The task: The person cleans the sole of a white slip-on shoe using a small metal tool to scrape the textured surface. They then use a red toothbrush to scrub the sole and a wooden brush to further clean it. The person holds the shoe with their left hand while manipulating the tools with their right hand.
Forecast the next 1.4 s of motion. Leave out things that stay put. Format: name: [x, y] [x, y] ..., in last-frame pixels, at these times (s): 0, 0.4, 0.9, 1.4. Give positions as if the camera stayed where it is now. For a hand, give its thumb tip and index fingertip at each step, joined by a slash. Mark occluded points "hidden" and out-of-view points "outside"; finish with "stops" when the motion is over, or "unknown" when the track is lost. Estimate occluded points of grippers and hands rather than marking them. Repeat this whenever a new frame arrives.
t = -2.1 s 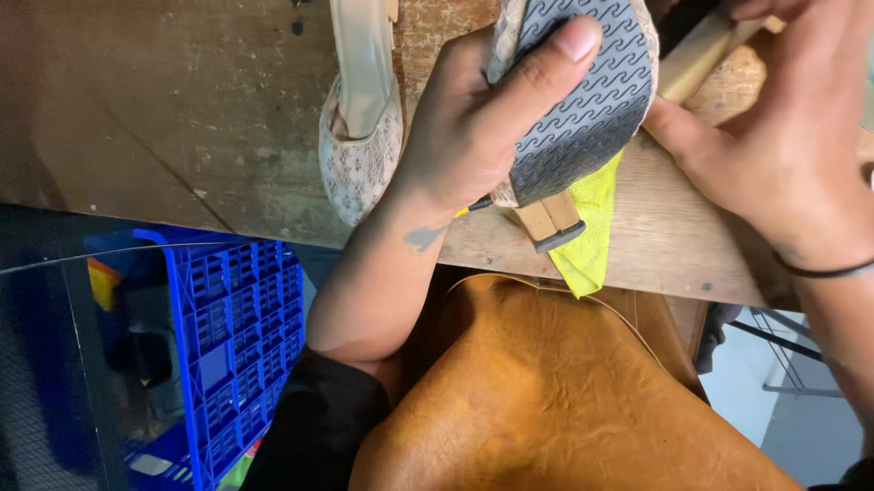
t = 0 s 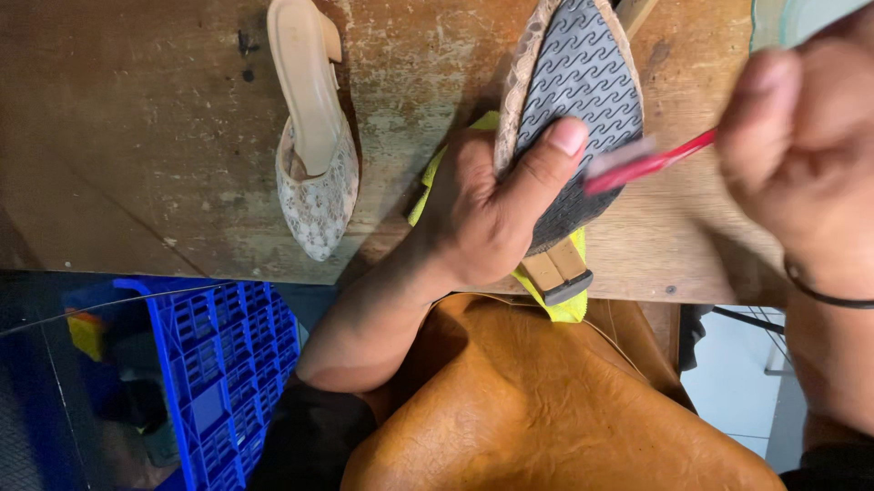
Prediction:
slip-on shoe with black textured sole: [571, 136] [551, 130] [543, 138] [447, 128]
red toothbrush: hidden [672, 125] [619, 151] [652, 144]
left hand: [573, 134]/[558, 186] [556, 117]/[554, 167] [541, 115]/[567, 126] [418, 123]/[451, 72]

